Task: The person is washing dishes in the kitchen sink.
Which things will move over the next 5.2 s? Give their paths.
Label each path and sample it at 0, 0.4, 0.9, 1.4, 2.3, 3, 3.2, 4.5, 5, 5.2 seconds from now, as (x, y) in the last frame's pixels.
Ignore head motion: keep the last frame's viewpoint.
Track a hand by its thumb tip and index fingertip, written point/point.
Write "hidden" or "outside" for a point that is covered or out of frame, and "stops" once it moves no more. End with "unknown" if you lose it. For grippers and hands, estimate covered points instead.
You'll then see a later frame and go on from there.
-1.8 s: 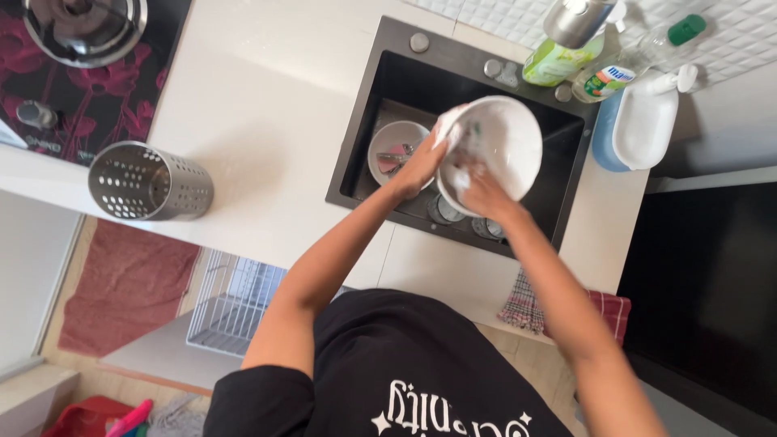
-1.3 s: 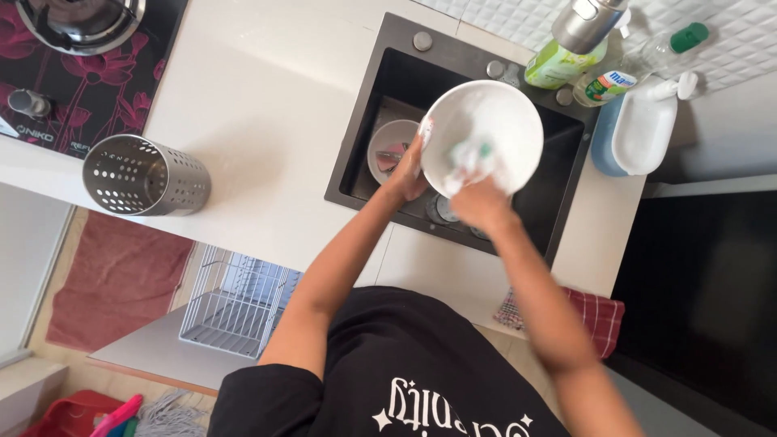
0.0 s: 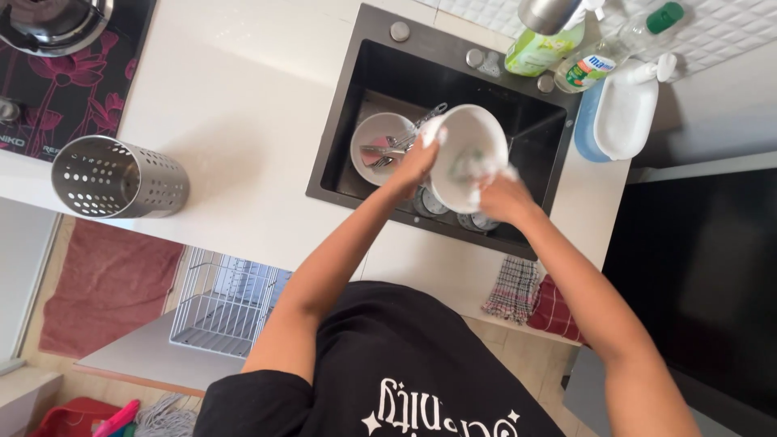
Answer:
white bowl: (467, 158) (455, 167) (467, 136) (516, 147) (489, 152) (472, 161) (480, 154) stops
green soapy sponge: (475, 169) (462, 206) (524, 148) (527, 203) (498, 202) (490, 208) (494, 207) (539, 133) (506, 141) (516, 142)
wooden-handled knife: hidden hidden hidden (408, 156) (408, 156) (393, 170) (397, 165) (482, 147) (479, 168) (478, 169)
left hand: (442, 134)/(440, 126) (440, 135)/(437, 129) (437, 120)/(432, 109) (498, 155)/(478, 119) (405, 171)/(410, 173) (412, 168)/(419, 173) (413, 167)/(419, 171) (466, 187)/(470, 187) (464, 191)/(470, 193) (460, 191)/(468, 196)
right hand: (474, 202)/(453, 172) (462, 229)/(452, 198) (515, 161)/(525, 132) (516, 178)/(511, 175) (498, 186)/(494, 186) (480, 185)/(478, 189) (486, 185)/(484, 192) (549, 157)/(548, 140) (503, 171)/(497, 152) (510, 169)/(504, 151)

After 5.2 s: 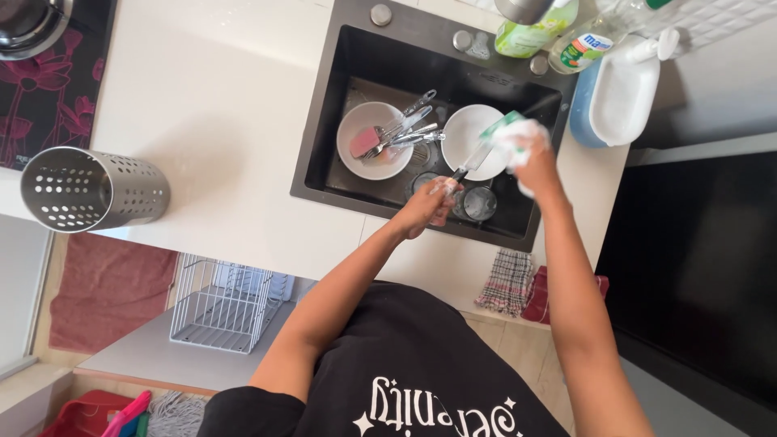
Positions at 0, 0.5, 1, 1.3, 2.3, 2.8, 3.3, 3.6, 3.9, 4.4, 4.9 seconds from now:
green soapy sponge: (510, 132) (498, 154) (488, 156) (521, 165) (622, 121) (618, 100) (631, 109) (574, 146) (513, 164) (425, 156) (417, 160)
pink silicone spatula: (373, 137) (373, 137) (373, 137) (373, 137) (373, 137) (373, 137) (391, 111) (364, 115) (364, 145) (431, 118) (426, 119)
left hand: (452, 186)/(461, 191) (448, 183)/(444, 166) (441, 193)/(439, 178) (442, 187)/(438, 172) (466, 199)/(459, 182) (394, 127)/(394, 124) (387, 118)/(389, 115) (369, 121)/(366, 130) (358, 156)/(360, 155) (399, 159)/(422, 163) (404, 172)/(416, 180)
right hand: (504, 160)/(497, 142) (494, 173)/(490, 155) (488, 181)/(485, 160) (519, 178)/(517, 156) (618, 134)/(622, 122) (612, 106)/(619, 100) (632, 110)/(626, 101) (580, 143)/(581, 134) (518, 161)/(514, 149) (420, 168)/(423, 147) (424, 173)/(426, 151)

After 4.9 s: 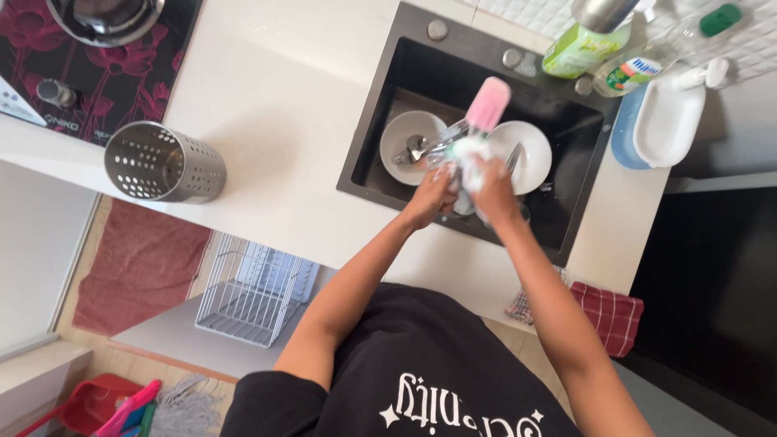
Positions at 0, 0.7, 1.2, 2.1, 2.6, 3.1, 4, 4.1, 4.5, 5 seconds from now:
green soapy sponge: (466, 155) (543, 112) (524, 136) (522, 134) (561, 163) (668, 135) (653, 120) (658, 115) (675, 119) (554, 158)
pink silicone spatula: (483, 113) (510, 125) (525, 107) (500, 143) (502, 152) (505, 146) stops
metal fork: hidden hidden hidden hidden (430, 137) (430, 137) (414, 132) (420, 131) (413, 141) (428, 87)
left hand: (452, 165)/(463, 174) (474, 168)/(476, 187) (477, 165)/(479, 180) (460, 173)/(455, 175) (471, 186)/(474, 180) (491, 181)/(480, 173) (425, 129)/(426, 131) (421, 128)/(425, 128) (429, 142)/(436, 136) (431, 105)/(428, 101)
right hand: (472, 168)/(476, 147) (535, 124)/(542, 98) (519, 145)/(526, 122) (515, 151)/(520, 129) (558, 168)/(559, 150) (659, 140)/(675, 128) (650, 129)/(658, 115) (657, 125)/(660, 110) (676, 126)/(681, 109) (564, 163)/(567, 149)

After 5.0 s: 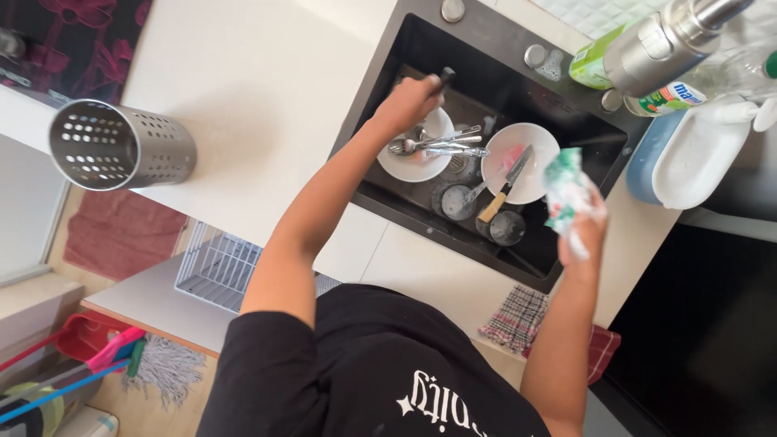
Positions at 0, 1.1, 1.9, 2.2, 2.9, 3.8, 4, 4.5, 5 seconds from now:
green soapy sponge: (566, 185) (446, 167) (512, 191) (521, 206) (701, 164) (710, 175) (651, 182) (532, 121) (553, 135)
metal fork: (437, 85) (488, 192) (510, 197) (494, 205) (494, 184) stops
metal fork: hidden hidden hidden hidden (434, 141) (417, 123) (415, 117) (504, 135) (513, 155)
left hand: (438, 104)/(436, 97) (426, 160)/(442, 156) (457, 195)/(461, 194) (457, 203)/(462, 202) (453, 167)/(452, 169) (406, 128)/(412, 131) (409, 115)/(420, 117) (494, 140)/(501, 124) (492, 167)/(512, 144)
right hand: (575, 193)/(582, 176) (444, 191)/(452, 165) (532, 185)/(514, 179) (536, 195)/(532, 194) (694, 173)/(708, 162) (713, 180)/(713, 162) (661, 188)/(660, 172) (513, 138)/(535, 114) (535, 139)/(561, 124)

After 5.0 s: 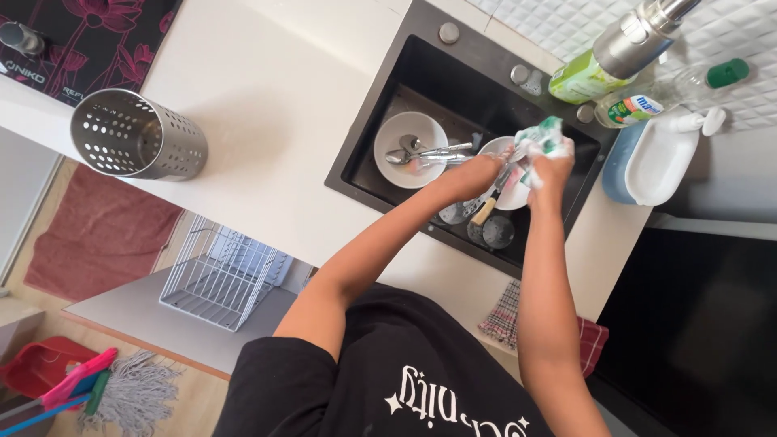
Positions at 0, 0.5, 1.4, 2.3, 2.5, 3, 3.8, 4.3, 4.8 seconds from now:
green soapy sponge: (543, 140) (571, 154) (651, 175) (641, 168) (647, 171) (529, 173) (504, 176) (533, 172) (532, 179)
metal fork: (509, 158) (500, 157) (480, 190) (478, 189) (478, 189) hidden hidden hidden hidden
metal spoon: hidden hidden (429, 158) (432, 161) (431, 162) (464, 163) (481, 182) stops
left hand: (490, 169)/(507, 149) (470, 176)/(481, 180) (460, 198)/(461, 195) (423, 158)/(416, 161) (421, 158)/(419, 163) (451, 186)/(459, 192) (472, 193)/(473, 195) (458, 192)/(460, 184) (463, 195)/(469, 187)
right hand: (528, 142)/(549, 130) (555, 163)/(580, 149) (652, 181)/(667, 178) (639, 190)/(642, 170) (648, 194)/(648, 172) (543, 193)/(546, 170) (501, 190)/(508, 169) (538, 186)/(546, 167) (525, 192)/(534, 174)

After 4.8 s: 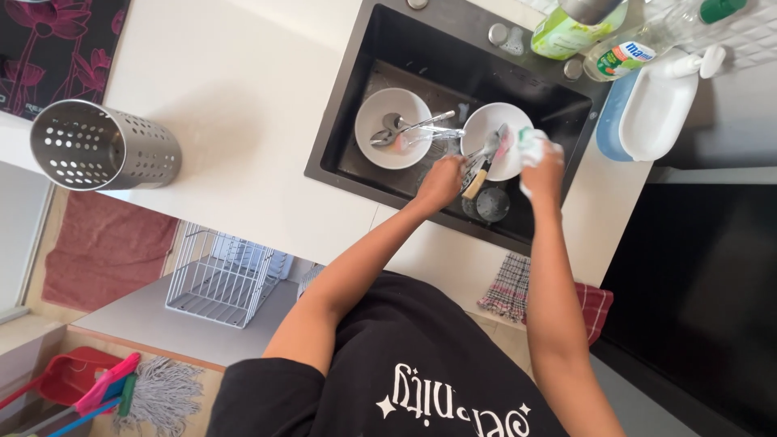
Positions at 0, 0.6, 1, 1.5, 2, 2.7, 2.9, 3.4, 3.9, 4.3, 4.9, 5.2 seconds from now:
green soapy sponge: (531, 146) (647, 138) (635, 134) (665, 115) (504, 110) (495, 147) (545, 136) (482, 146) (632, 142) (649, 116) (646, 142) (584, 174)
metal spoon: (410, 127) (410, 127) (405, 132) (399, 130) (489, 143) (489, 133) (488, 137) (476, 158) (473, 150) (473, 159) stops
metal spoon: (421, 127) (421, 127) (421, 127) (421, 127) (421, 127) (421, 127) (421, 127) (421, 127) (421, 127) (421, 127) (401, 138) (402, 132)
left hand: (460, 170)/(465, 161) (434, 143)/(432, 150) (407, 132)/(410, 135) (404, 134)/(404, 134) (477, 152)/(479, 156) (472, 155)/(472, 152) (462, 154)/(468, 146) (464, 164)/(469, 161) (465, 162)/(467, 159) (453, 157)/(461, 152) (404, 136)/(397, 142) (410, 134)/(407, 133)
right hand: (525, 161)/(533, 140) (639, 148)/(657, 135) (628, 137)/(642, 121) (647, 126)/(663, 114) (497, 137)/(501, 112) (502, 155)/(512, 133) (537, 150)/(548, 131) (486, 161)/(495, 135) (619, 146)/(639, 134) (639, 126)/(652, 106) (646, 144)/(648, 133) (587, 181)/(591, 165)

